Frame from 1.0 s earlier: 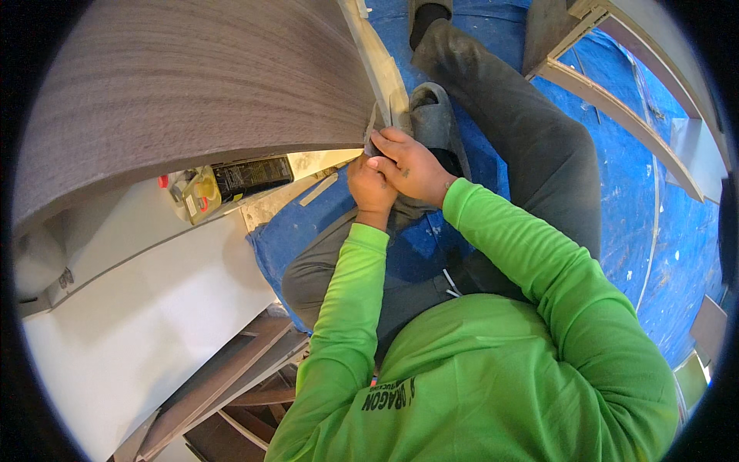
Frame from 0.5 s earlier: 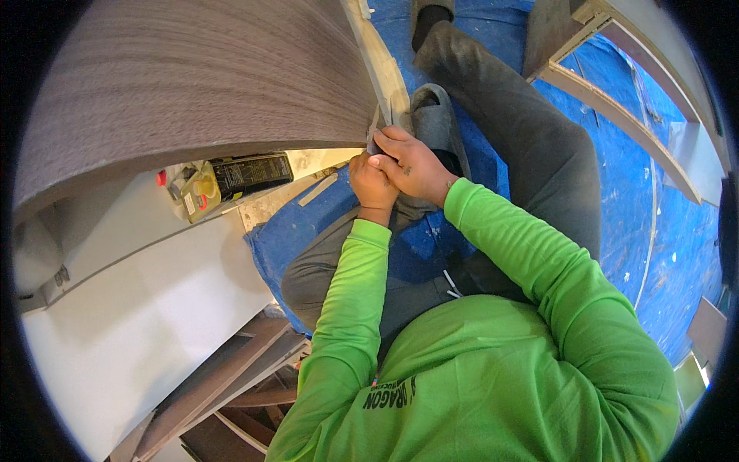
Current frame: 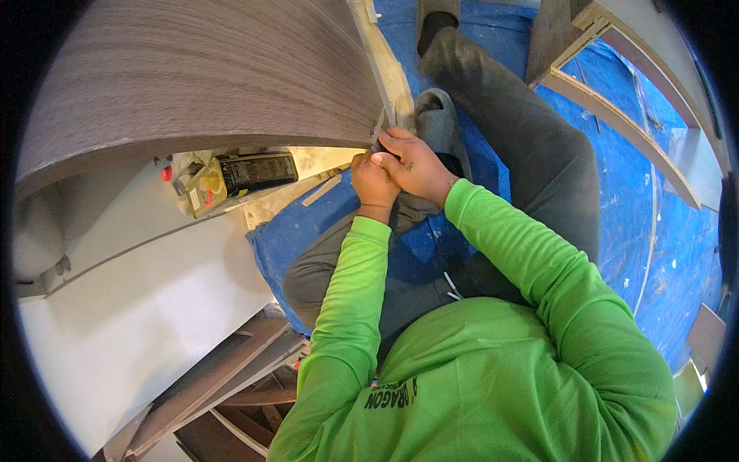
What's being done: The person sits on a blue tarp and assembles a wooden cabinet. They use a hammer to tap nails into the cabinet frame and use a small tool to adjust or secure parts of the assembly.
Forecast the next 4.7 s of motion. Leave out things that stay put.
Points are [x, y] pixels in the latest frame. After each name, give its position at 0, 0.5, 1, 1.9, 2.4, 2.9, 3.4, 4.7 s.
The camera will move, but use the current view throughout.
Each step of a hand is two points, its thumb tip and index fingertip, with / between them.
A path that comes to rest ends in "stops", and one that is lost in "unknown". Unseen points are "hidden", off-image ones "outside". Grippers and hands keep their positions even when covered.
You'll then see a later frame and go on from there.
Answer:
right hand: [377, 158]/[377, 139] [376, 159]/[377, 139] [377, 158]/[376, 143] [377, 154]/[378, 140] [376, 141]/[383, 141] [379, 152]/[379, 138] [380, 156]/[380, 137] [373, 160]/[375, 142]

